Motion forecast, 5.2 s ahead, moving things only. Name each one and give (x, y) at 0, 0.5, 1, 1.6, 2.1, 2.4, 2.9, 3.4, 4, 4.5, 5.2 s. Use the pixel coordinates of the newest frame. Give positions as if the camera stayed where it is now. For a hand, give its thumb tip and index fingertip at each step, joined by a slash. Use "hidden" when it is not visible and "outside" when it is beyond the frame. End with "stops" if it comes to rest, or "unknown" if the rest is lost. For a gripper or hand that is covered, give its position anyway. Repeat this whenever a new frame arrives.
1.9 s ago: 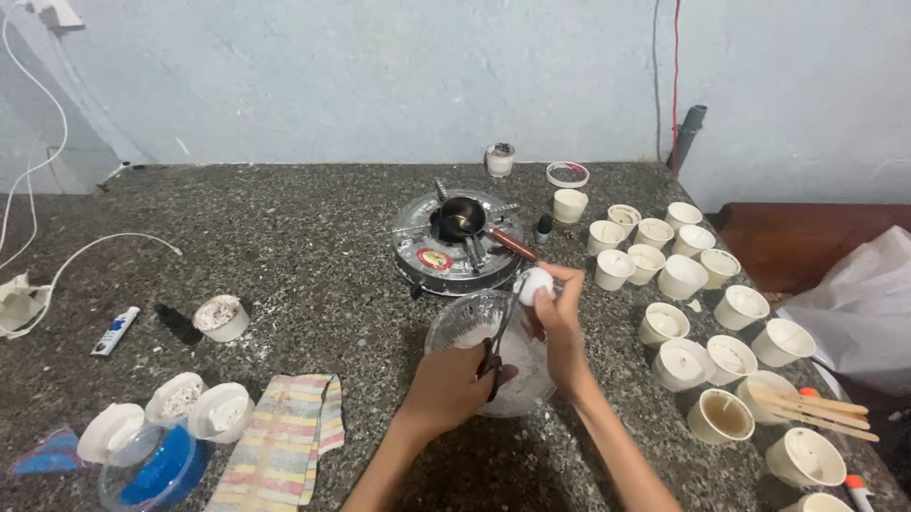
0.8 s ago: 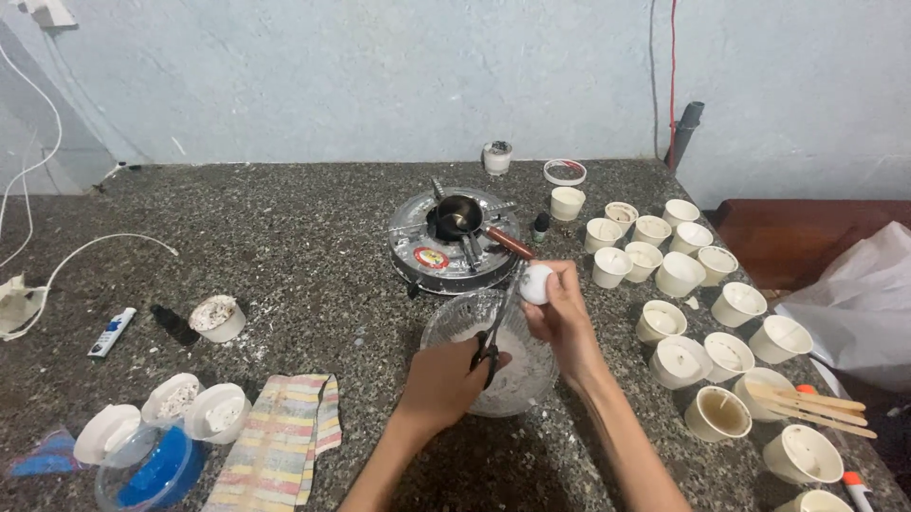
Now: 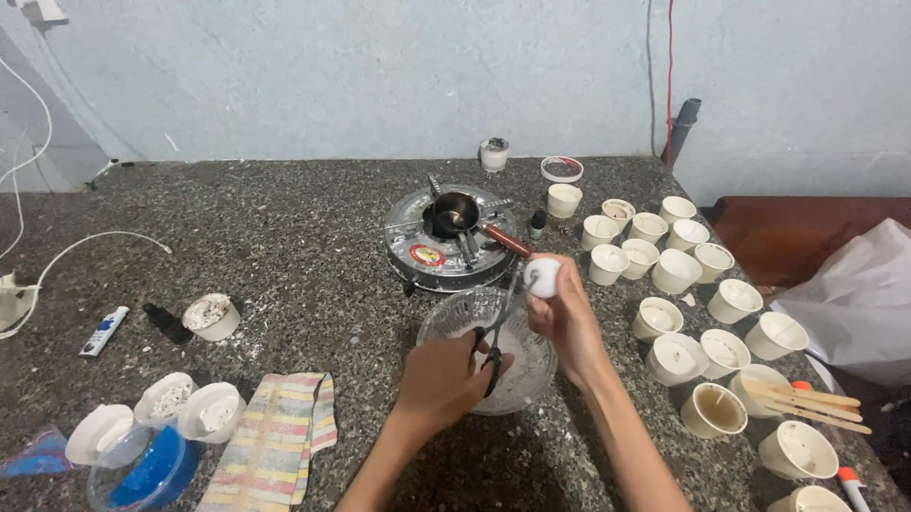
left hand: (509, 356)/(486, 354) (510, 360)/(483, 362) (518, 369)/(483, 389) (515, 364)/(509, 393) (517, 369)/(489, 373) (513, 360)/(516, 398) (507, 358)/(472, 342) (495, 360)/(485, 341) (491, 357)/(484, 352) (494, 363)/(479, 366) (513, 364)/(485, 382)
right hand: (560, 268)/(534, 265) (560, 271)/(533, 262) (564, 265)/(536, 277) (567, 265)/(539, 266) (550, 269)/(534, 271) (567, 265)/(543, 266) (554, 269)/(519, 273) (546, 271)/(529, 273) (551, 270)/(534, 264) (550, 276)/(530, 270) (544, 282)/(526, 280)

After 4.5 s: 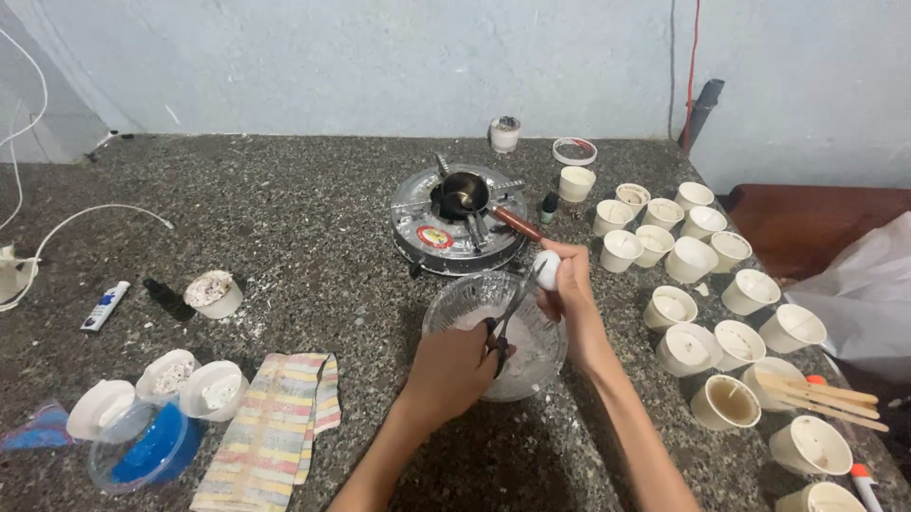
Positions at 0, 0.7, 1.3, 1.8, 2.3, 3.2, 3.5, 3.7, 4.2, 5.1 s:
left hand: (501, 349)/(486, 351) (521, 350)/(492, 368) (525, 356)/(495, 365) (522, 356)/(497, 356) (518, 355)/(495, 363) (510, 351)/(500, 350) (504, 354)/(496, 354) (509, 350)/(502, 347) (506, 350)/(495, 345) (501, 353)/(496, 345)
right hand: (564, 261)/(542, 254) (558, 267)/(537, 264) (557, 270)/(538, 267) (583, 262)/(552, 260) (586, 260)/(558, 262) (586, 258)/(558, 258) (571, 257)/(559, 254) (574, 258)/(561, 254) (568, 261)/(562, 253) (559, 264)/(556, 256)

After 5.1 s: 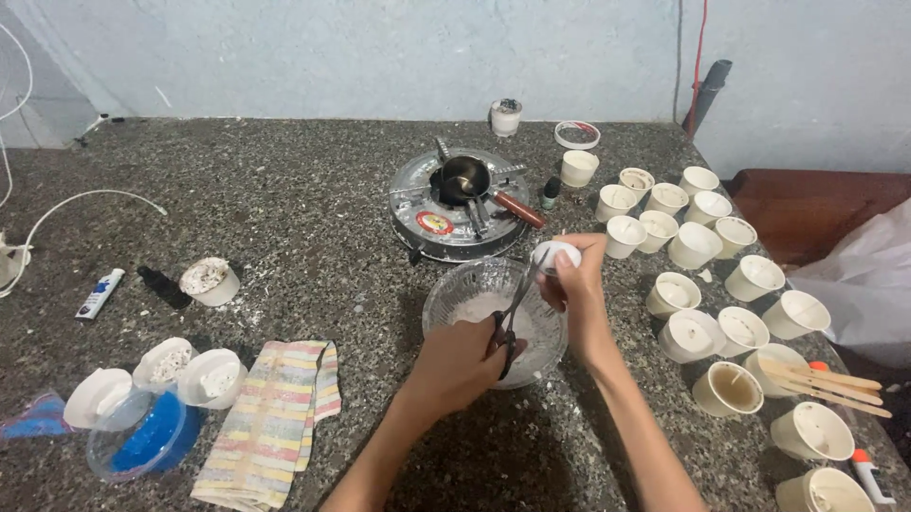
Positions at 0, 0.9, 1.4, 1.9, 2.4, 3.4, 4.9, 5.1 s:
left hand: (503, 340)/(497, 332) (510, 337)/(502, 334) (508, 336)/(500, 338) (521, 346)/(488, 352) (520, 342)/(486, 352) (513, 342)/(496, 335) (504, 344)/(492, 354) (497, 339)/(484, 355)
right hand: (562, 249)/(559, 241) (578, 253)/(568, 246) (566, 253)/(555, 245) (553, 256)/(550, 261) (561, 261)/(550, 254) (576, 246)/(555, 244) (570, 249)/(555, 250) (568, 248)/(554, 253)

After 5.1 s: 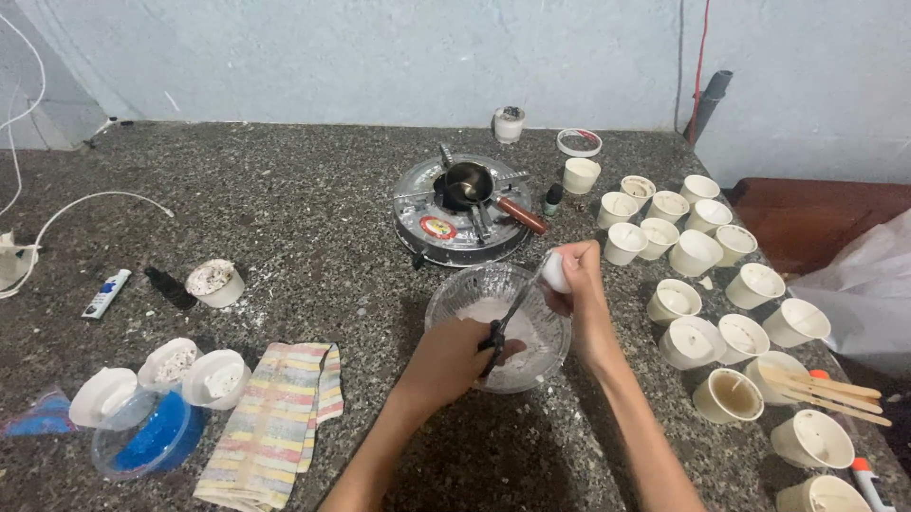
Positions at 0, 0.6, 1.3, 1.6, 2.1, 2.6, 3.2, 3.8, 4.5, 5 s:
black-handled scissors: (507, 319) (499, 289) (506, 300) (515, 308) (514, 315) (513, 309) (517, 311) (518, 317) (516, 327) (514, 315)
left hand: (498, 343)/(484, 359) (501, 318)/(491, 319) (518, 332)/(508, 316) (511, 345)/(502, 323) (508, 346)/(501, 341) (505, 340)/(502, 332) (515, 336)/(507, 341) (524, 334)/(517, 353) (526, 331)/(521, 362) (517, 338)/(494, 348)
right hand: (569, 253)/(554, 258) (599, 246)/(551, 255) (589, 246)/(541, 257) (580, 255)/(543, 267) (569, 249)/(548, 240) (569, 254)/(555, 244) (589, 253)/(554, 242) (598, 251)/(566, 235) (600, 248)/(556, 240) (584, 255)/(553, 245)

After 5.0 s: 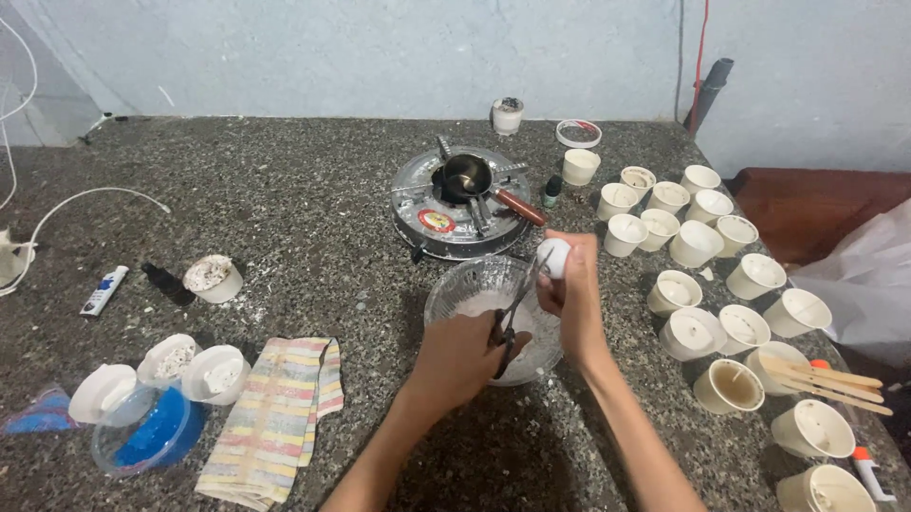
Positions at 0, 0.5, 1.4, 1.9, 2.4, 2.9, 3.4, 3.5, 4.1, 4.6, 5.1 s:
black-handled scissors: (514, 309) (513, 304) (509, 314) (511, 309) (513, 308) (511, 318) (513, 322) (516, 328) (517, 329) (489, 306) (513, 303)
left hand: (517, 332)/(493, 343) (513, 339)/(497, 328) (521, 327)/(498, 346) (512, 337)/(497, 339) (519, 337)/(500, 343) (521, 338)/(509, 362) (533, 341)/(517, 367) (545, 340)/(525, 379) (547, 340)/(526, 378) (520, 338)/(501, 317) (525, 338)/(499, 331)
right hand: (583, 248)/(552, 237) (582, 244)/(557, 242) (580, 242)/(566, 235) (587, 246)/(552, 243) (589, 242)/(558, 241) (593, 240)/(569, 242) (589, 241)/(570, 244) (586, 241)/(568, 246) (596, 242)/(573, 246) (569, 247)/(557, 240) (588, 239)/(560, 236)

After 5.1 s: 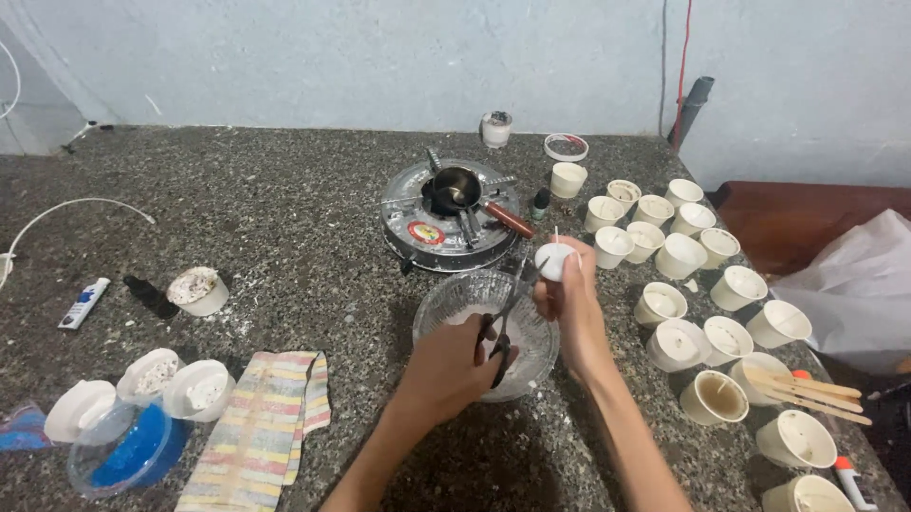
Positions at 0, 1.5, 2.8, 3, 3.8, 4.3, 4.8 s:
left hand: (516, 351)/(490, 344) (514, 348)/(483, 341) (500, 349)/(482, 327) (502, 346)/(487, 343) (519, 354)/(488, 348) (515, 350)/(484, 334) (501, 352)/(483, 334)
right hand: (578, 254)/(550, 250) (563, 254)/(530, 257) (572, 257)/(532, 247) (574, 256)/(536, 243) (563, 256)/(534, 275) stops

